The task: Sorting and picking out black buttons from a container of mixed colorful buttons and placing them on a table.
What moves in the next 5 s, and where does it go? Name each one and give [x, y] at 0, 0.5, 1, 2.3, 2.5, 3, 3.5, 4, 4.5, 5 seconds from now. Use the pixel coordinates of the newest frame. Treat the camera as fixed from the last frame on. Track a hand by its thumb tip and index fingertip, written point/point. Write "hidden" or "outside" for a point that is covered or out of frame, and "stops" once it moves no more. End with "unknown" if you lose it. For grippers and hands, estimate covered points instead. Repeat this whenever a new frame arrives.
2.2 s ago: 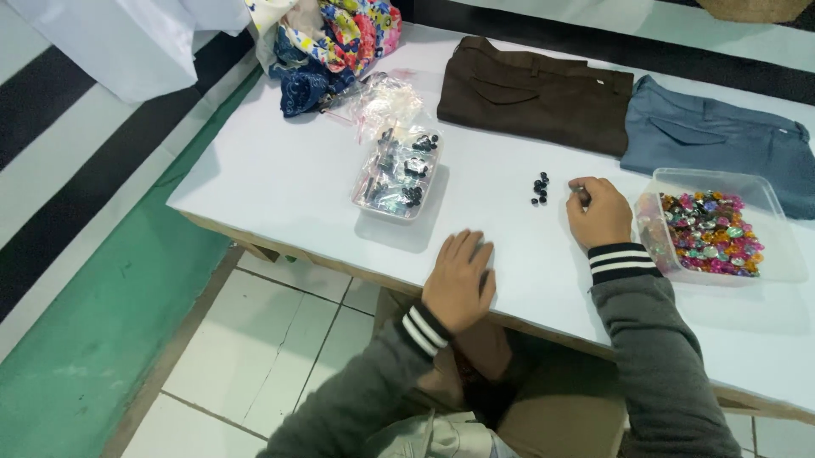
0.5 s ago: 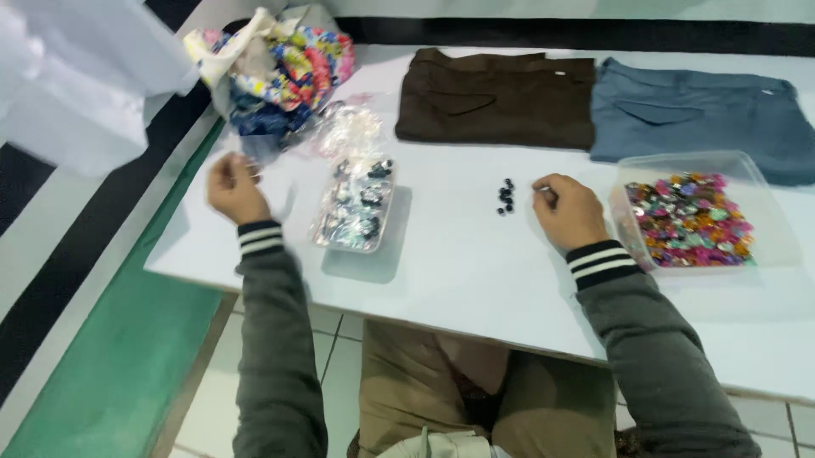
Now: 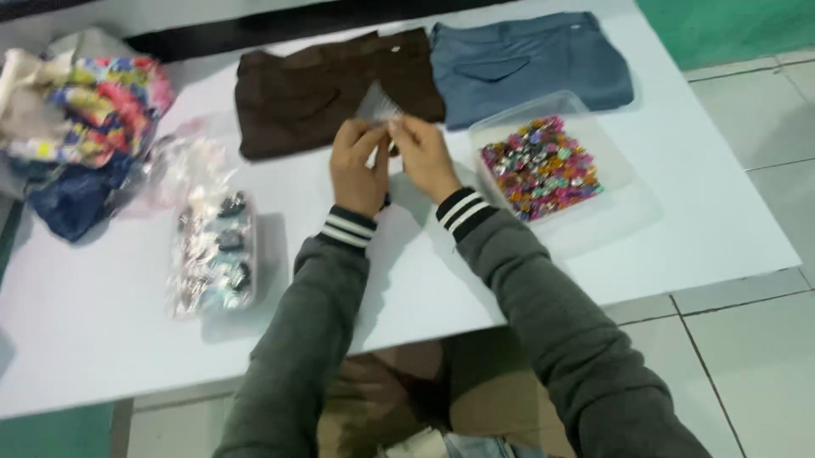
small clear zip bag: [377, 107] [372, 112] [368, 128] [377, 155] [349, 144] [345, 145] [359, 151] [342, 144] [350, 147] [352, 150]
left hand: [382, 132]/[389, 127] [381, 145]/[383, 134] [378, 150]/[380, 151] [393, 169]/[381, 129] [371, 152]/[347, 120] [364, 153]/[339, 121] [382, 159]/[361, 124] [364, 149]/[336, 121] [372, 153]/[345, 122] [374, 155]/[348, 123]
right hand: [393, 126]/[385, 134] [385, 135]/[380, 142] [389, 140]/[388, 137] [389, 141]/[386, 141] [397, 148]/[381, 145] [382, 176]/[371, 173] [372, 137]/[361, 127] [372, 187]/[356, 185] [379, 182]/[376, 180] [384, 172]/[379, 170]

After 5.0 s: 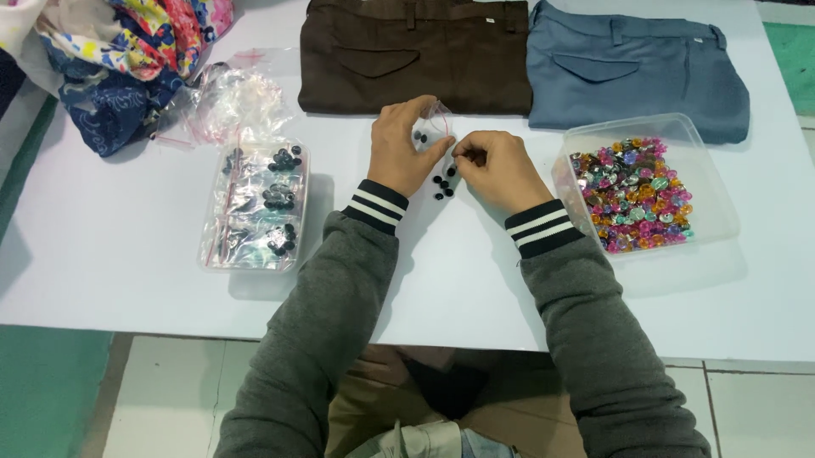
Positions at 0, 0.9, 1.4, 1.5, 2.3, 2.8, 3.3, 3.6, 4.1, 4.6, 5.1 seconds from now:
small clear zip bag: [430, 129] [424, 119] [421, 118] [423, 121] [420, 118] [441, 133] [466, 141] [458, 143] [450, 140] [363, 142] [261, 157]
bunch of black buttons: [444, 183] [444, 183] [442, 185] [442, 186] [445, 187] [432, 138] [459, 148] [442, 151] [453, 144] [376, 145] [282, 158]
left hand: [452, 139]/[435, 98] [447, 130]/[424, 87] [441, 129]/[424, 94] [444, 133]/[425, 93] [443, 130]/[420, 87] [460, 142]/[449, 106] [479, 151]/[475, 111] [477, 151]/[471, 120] [435, 125]/[441, 121] [339, 137]/[336, 126] [252, 149]/[240, 135]
right hand: [461, 162]/[456, 158] [475, 129]/[464, 116] [444, 179]/[436, 181] [444, 180]/[439, 169] [428, 204]/[439, 173] [474, 137]/[467, 129] [491, 148]/[474, 99] [466, 152]/[452, 139] [459, 160]/[463, 148] [387, 151]/[391, 133] [286, 158]/[292, 129]

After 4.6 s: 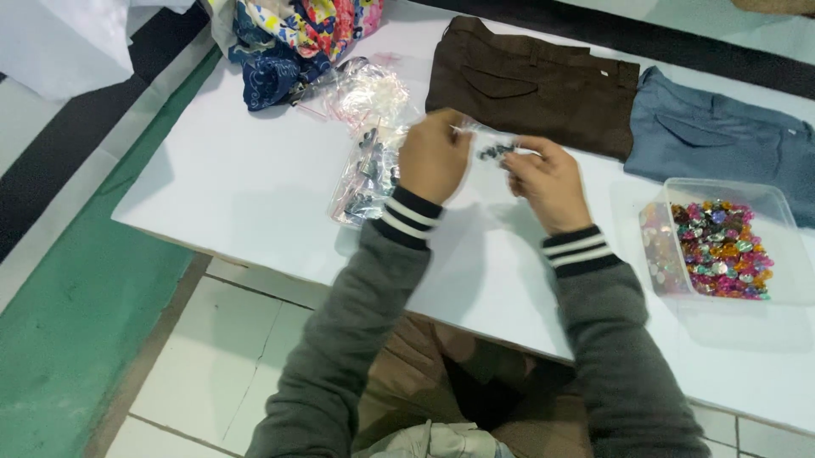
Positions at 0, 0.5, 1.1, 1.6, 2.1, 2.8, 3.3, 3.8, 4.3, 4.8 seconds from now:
small clear zip bag: [486, 145] [396, 138] [408, 140] stops
bunch of black buttons: [495, 151] [411, 144] [420, 147] stops
left hand: [469, 136]/[466, 127] [384, 131]/[376, 117] [407, 126]/[396, 110] [531, 240]/[524, 201] [597, 204]/[598, 175] [679, 234]/[696, 209] [678, 224]/[692, 207] stops
right hand: [507, 157]/[512, 143] [426, 142]/[436, 120] [462, 150]/[466, 128] [548, 244]/[565, 212] [577, 316]/[599, 266] [723, 237]/[712, 222] [789, 234]/[768, 221] [733, 254]/[706, 233] [755, 247]/[740, 238] [746, 242]/[737, 228]

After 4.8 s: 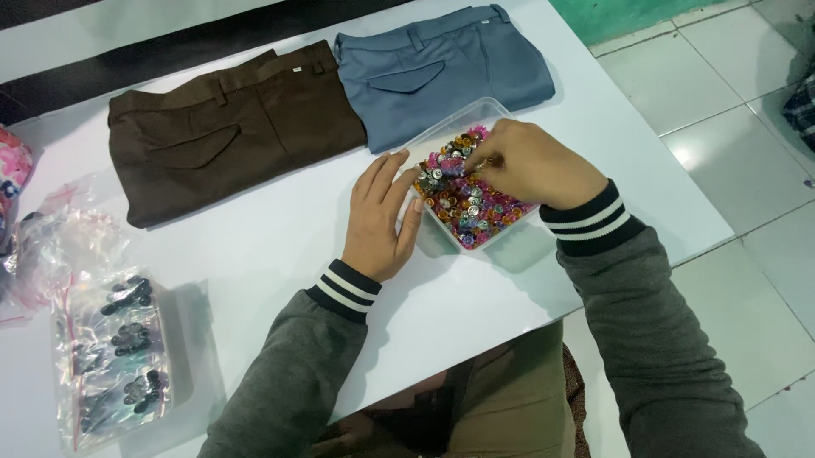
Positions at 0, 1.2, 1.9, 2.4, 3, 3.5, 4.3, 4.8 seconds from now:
orange button: hidden hidden hidden [460, 143] [447, 144] [435, 145] [327, 271] [317, 262]
orange button: hidden hidden hidden hidden hidden [449, 149] [334, 271] [323, 260]
left hand: [417, 201]/[419, 170] [409, 190]/[415, 169] [410, 190]/[418, 171] [453, 169]/[454, 138] [446, 149]/[445, 147] [433, 148]/[440, 138] [328, 272]/[328, 267] [321, 271]/[323, 260]
right hand: [482, 175]/[473, 162] [434, 180]/[426, 169] [476, 194]/[472, 187] [460, 148]/[450, 144] [466, 178]/[464, 176] [465, 161]/[457, 164] [344, 273]/[339, 266] [332, 258]/[327, 254]

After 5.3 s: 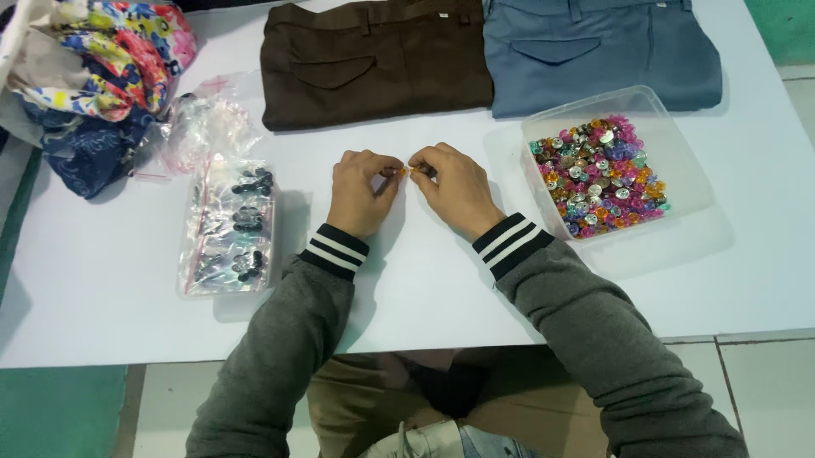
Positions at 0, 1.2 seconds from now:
orange button: [409, 170] [423, 179]
left hand: [396, 180]/[401, 169] [415, 262]/[381, 219]
right hand: [417, 175]/[412, 170] [423, 268]/[441, 217]

